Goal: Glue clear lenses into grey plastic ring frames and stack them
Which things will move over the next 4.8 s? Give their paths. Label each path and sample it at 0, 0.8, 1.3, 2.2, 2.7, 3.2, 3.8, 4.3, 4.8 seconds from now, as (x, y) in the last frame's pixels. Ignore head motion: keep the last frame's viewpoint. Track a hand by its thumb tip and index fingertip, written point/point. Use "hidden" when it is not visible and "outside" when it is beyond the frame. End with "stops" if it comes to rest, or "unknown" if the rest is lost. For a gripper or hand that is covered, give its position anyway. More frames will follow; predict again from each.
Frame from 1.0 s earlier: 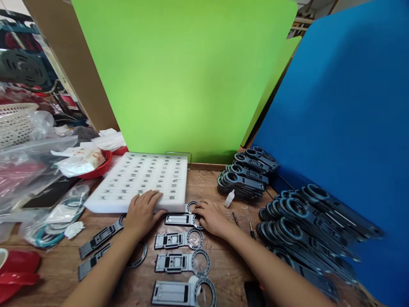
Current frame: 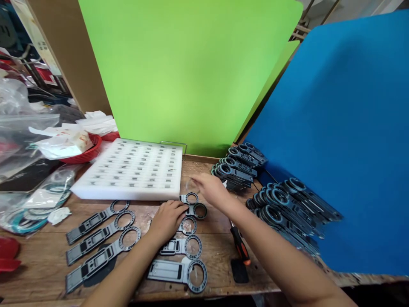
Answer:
thin shiny ring insert: (190, 185) (201, 211) stops
thin shiny ring insert: hidden hidden hidden hidden (182, 175) (192, 197) (193, 199) (192, 199) hidden
left hand: (185, 213)/(189, 208) (186, 213)/(191, 213) (184, 215)/(196, 214) (195, 217)/(201, 213) (182, 211)/(190, 206) (182, 209)/(186, 205) (184, 207)/(188, 204) (184, 207)/(189, 201) (172, 216)/(175, 212)
right hand: (191, 180)/(185, 178) (202, 204)/(198, 206) (212, 216)/(203, 211) (171, 181)/(169, 183) (186, 173)/(182, 173) (193, 191)/(189, 192) (202, 200)/(196, 199) (201, 201)/(198, 202) (166, 178)/(165, 177)

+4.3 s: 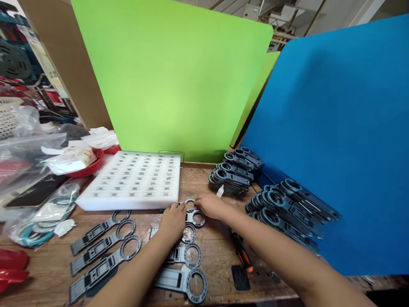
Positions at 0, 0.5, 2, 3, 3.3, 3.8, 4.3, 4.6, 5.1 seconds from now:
thin shiny ring insert: hidden hidden hidden hidden hidden (179, 200) (192, 259) stops
left hand: (182, 214)/(188, 208) (170, 223)/(174, 219) (173, 242)/(184, 238) (182, 241)/(191, 237) (177, 241)/(191, 228) (170, 258)/(176, 253) (179, 262)/(179, 259) (178, 263)/(184, 259) (181, 270)/(190, 264)
right hand: (199, 207)/(196, 208) (164, 186)/(164, 185) (195, 236)/(187, 233) (189, 218)/(185, 216) (167, 181)/(168, 180) (183, 196)/(181, 195) (195, 250)/(194, 255) (199, 254)/(197, 257) (206, 281)/(196, 267)

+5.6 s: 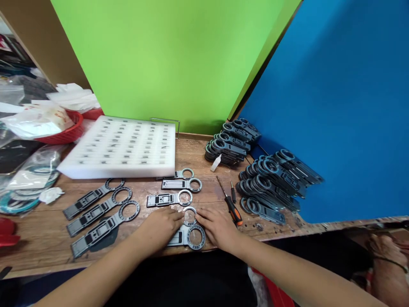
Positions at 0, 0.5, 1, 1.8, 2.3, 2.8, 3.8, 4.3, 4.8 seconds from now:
grey ring frame with long slot: (180, 235) (180, 235) (180, 235) (180, 235) (180, 235) (180, 235) (181, 236) (177, 241) (177, 247)
thin shiny ring insert: hidden hidden hidden (189, 212) (196, 238) (197, 237) (198, 237) (195, 238) (194, 242)
right hand: (205, 226)/(194, 217) (199, 207)/(189, 204) (167, 146)/(165, 147) (198, 200)/(197, 201) (205, 233)/(203, 237) (208, 249)/(201, 239) (212, 222)/(207, 214) (214, 213)/(209, 206) (199, 181)/(200, 183)

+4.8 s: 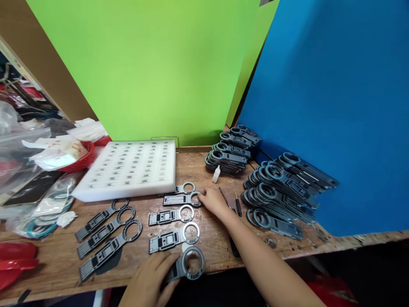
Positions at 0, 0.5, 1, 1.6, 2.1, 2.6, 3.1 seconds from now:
grey plastic ring frame: (179, 189) (179, 189) (179, 189) (179, 189) (191, 193) (205, 200) (185, 221)
grey ring frame with long slot: (183, 200) (197, 202) (203, 254) hidden hidden hidden hidden
grey ring frame with long slot: (176, 269) (175, 245) (195, 269) (196, 257) (197, 258) (199, 257) (198, 260)
thin shiny ring insert: (196, 200) (211, 200) (214, 248) hidden hidden hidden hidden
thin shiny ring insert: (189, 188) (189, 188) (189, 188) (189, 188) (203, 192) (222, 201) (199, 218)
thin shiny ring insert: (192, 263) (194, 238) (212, 264) (213, 251) (215, 253) stops
left hand: (174, 276)/(181, 252) (176, 255)/(178, 233) (192, 278)/(195, 255) (194, 266)/(198, 243) (193, 265)/(200, 244) (196, 262)/(201, 242) (193, 228)/(195, 211)
right hand: (199, 195)/(201, 197) (214, 193)/(214, 196) (216, 241)/(215, 240) (201, 197)/(199, 195) (205, 187)/(203, 186) (226, 193)/(222, 192) (198, 207)/(195, 206)

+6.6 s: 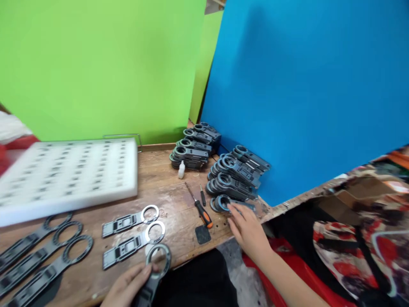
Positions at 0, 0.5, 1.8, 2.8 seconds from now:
grey plastic ring frame: hidden (147, 289) (137, 237) (155, 200)
thin shiny ring insert: hidden hidden (153, 227) (156, 191)
right hand: (228, 219)/(222, 207) (144, 267)/(152, 281) (176, 218)/(171, 221) (147, 209)/(151, 200)

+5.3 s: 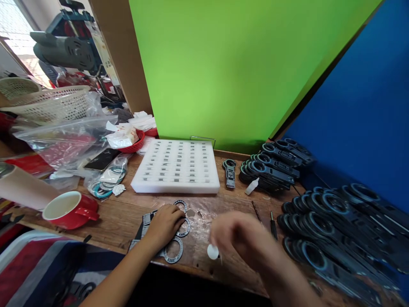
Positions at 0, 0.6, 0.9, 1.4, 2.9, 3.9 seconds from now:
grey plastic ring frame: (161, 213) (186, 207) (198, 209) stops
grey plastic ring frame: (162, 228) (189, 222) (201, 223) stops
grey plastic ring frame: (157, 249) (184, 245) (201, 242) stops
grey plastic ring frame: hidden hidden hidden hidden outside (175, 252)
left hand: (185, 218)/(186, 217) (207, 214)/(206, 212) (218, 215)/(218, 213) (190, 244)/(194, 236) outside (171, 255)/(175, 247)
right hand: (217, 213)/(215, 216) (200, 257)/(200, 253) (223, 253)/(217, 246) (202, 279)/(191, 266) outside (181, 272)/(180, 267)

